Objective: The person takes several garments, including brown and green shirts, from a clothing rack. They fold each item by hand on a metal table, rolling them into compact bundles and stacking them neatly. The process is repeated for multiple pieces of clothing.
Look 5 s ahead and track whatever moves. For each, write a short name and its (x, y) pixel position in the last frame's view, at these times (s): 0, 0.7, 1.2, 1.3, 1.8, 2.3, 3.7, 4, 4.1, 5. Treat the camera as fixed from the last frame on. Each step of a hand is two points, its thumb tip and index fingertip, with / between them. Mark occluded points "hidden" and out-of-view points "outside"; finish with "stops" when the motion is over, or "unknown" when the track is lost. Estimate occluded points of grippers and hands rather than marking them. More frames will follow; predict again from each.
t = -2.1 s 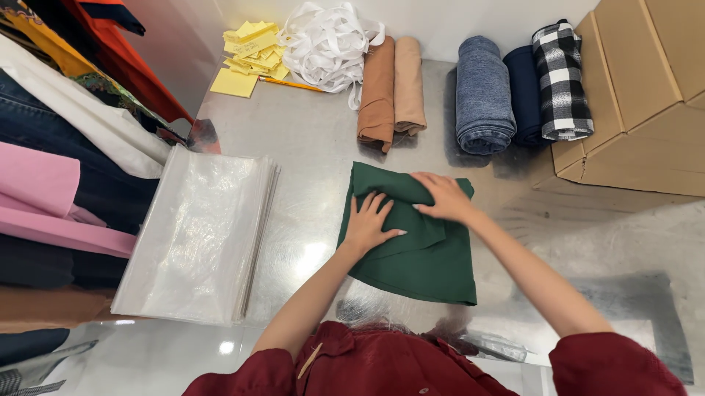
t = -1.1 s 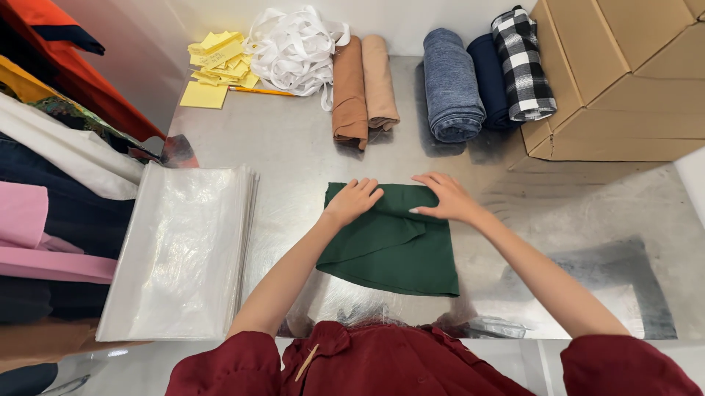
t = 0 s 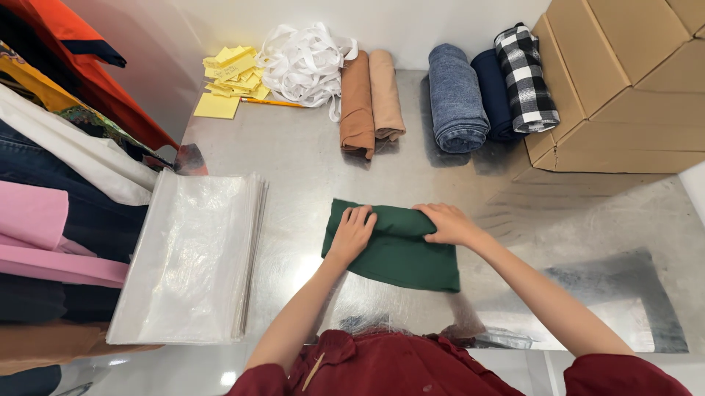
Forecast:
dark green garment: (394, 243) (393, 237) (391, 236) (390, 238) (387, 235) (383, 226) (375, 105) (374, 84) (374, 86) (373, 96)
left hand: (370, 221)/(372, 218) (380, 235)/(373, 195) (362, 219)/(377, 203) (359, 231)/(372, 199) (362, 235)/(364, 213) (337, 224)/(314, 199) (384, 80)/(364, 84) (379, 61)/(362, 64) (372, 62)/(357, 65) (359, 73)/(355, 72)
right hand: (425, 238)/(412, 210) (425, 233)/(414, 207) (414, 234)/(408, 205) (411, 236)/(405, 207) (405, 254)/(401, 220) (397, 248)/(406, 224) (381, 137)/(385, 138) (376, 108)/(377, 114) (373, 102)/(375, 113) (383, 48)/(380, 56)

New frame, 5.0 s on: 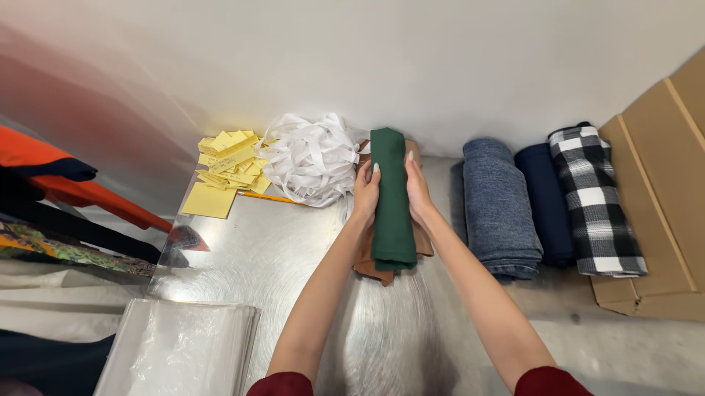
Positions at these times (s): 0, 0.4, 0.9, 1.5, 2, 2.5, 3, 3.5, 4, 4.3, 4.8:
dark green garment: (392, 199) (392, 201) (395, 204) (395, 213) stops
left hand: (376, 166)/(372, 160) (381, 167)/(380, 162) (382, 171)/(367, 152) (386, 274)/(377, 255) outside outside outside outside unknown
right hand: (407, 152)/(403, 151) (405, 140)/(396, 144) (408, 145)/(412, 141) (429, 270)/(429, 254) outside outside outside outside outside outside outside

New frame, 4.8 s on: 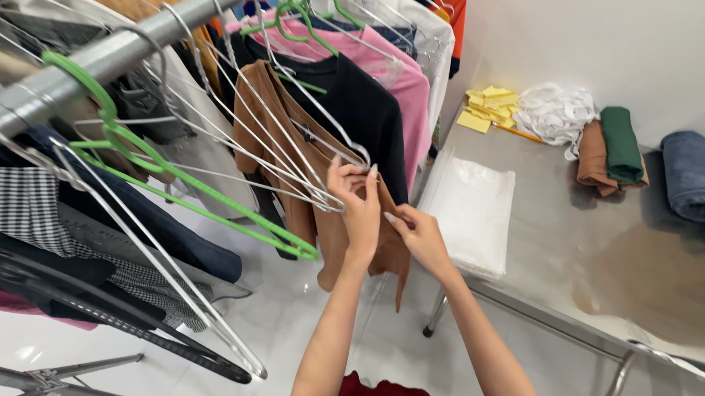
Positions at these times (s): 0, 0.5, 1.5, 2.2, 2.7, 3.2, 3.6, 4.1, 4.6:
brown shirt: (325, 187) (386, 313) outside outside outside outside outside outside outside
left hand: (374, 171)/(334, 157) (393, 254)/(396, 246) outside (540, 394)/(541, 389) outside (579, 391)/(555, 379) outside outside outside
right hand: (391, 219)/(386, 216) (398, 272)/(396, 278) outside outside outside outside outside outside outside

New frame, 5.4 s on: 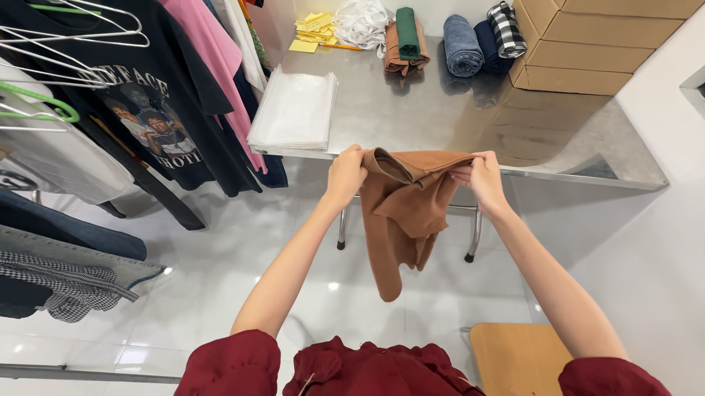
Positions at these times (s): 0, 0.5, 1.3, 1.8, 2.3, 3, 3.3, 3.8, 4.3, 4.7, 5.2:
brown shirt: (405, 209) (413, 190) (409, 135) (403, 136) (403, 146) (404, 152) (405, 150) (407, 142) (407, 137) (408, 138) (408, 150)
left hand: (357, 168)/(367, 169) (375, 155)/(385, 152) (380, 86)/(391, 81) (370, 94)/(381, 86) (379, 107)/(377, 100) (381, 122)/(387, 104) (380, 118)/(386, 112) (381, 124)/(382, 118) (390, 117)/(386, 106) (385, 118)/(386, 109) (386, 124)/(382, 115)
right hand: (476, 161)/(470, 154) (472, 156)/(473, 148) (447, 88)/(449, 85) (434, 88)/(430, 91) (423, 114)/(428, 107) (427, 119)/(428, 108) (432, 118)/(432, 106) (428, 116)/(432, 112) (425, 113)/(433, 111) (427, 111)/(433, 110) (424, 130)/(420, 118)

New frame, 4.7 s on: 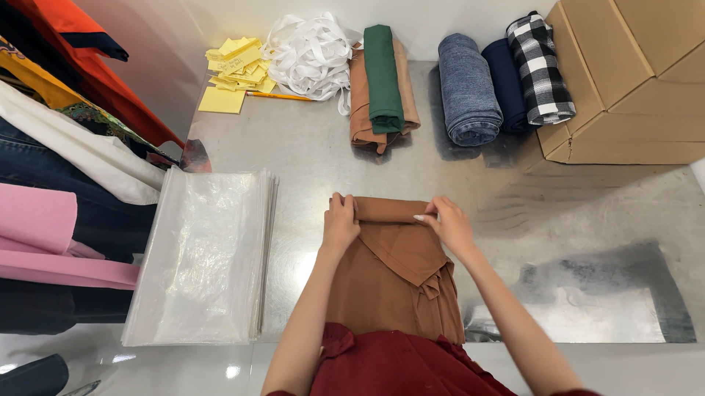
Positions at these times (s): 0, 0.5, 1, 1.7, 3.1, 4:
left hand: (354, 222)/(354, 211) (357, 223)/(352, 202) (353, 202)/(358, 180) (353, 206)/(360, 199) (356, 210)/(366, 199) (374, 241)/(366, 206)
right hand: (419, 218)/(428, 214) (415, 233)/(409, 204) (421, 208)/(415, 193) (423, 203)/(421, 195) (429, 210)/(428, 187) (428, 232)/(431, 219)

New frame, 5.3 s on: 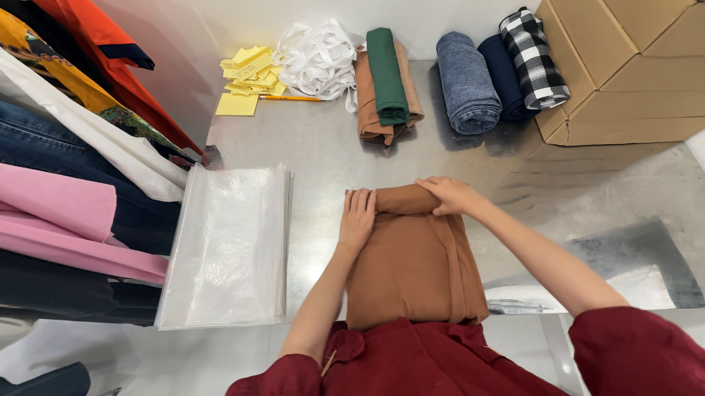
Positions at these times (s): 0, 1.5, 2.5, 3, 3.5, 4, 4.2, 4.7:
brown shirt: (411, 253) (405, 256) (394, 241) (395, 239) (396, 234) (394, 232) (396, 231) (396, 217)
left hand: (376, 210)/(374, 192) (385, 226)/(370, 202) (372, 217)/(369, 196) (381, 230)/(362, 208) (367, 218)/(368, 198) (379, 239)/(374, 213) (375, 229)/(371, 207) (371, 221)/(369, 196)
right hand: (437, 214)/(415, 180) (432, 220)/(419, 192) (427, 226)/(422, 188) (422, 229)/(415, 195) (422, 233)/(415, 196) (415, 234)/(414, 208) (414, 241)/(410, 209) (415, 233)/(410, 197)

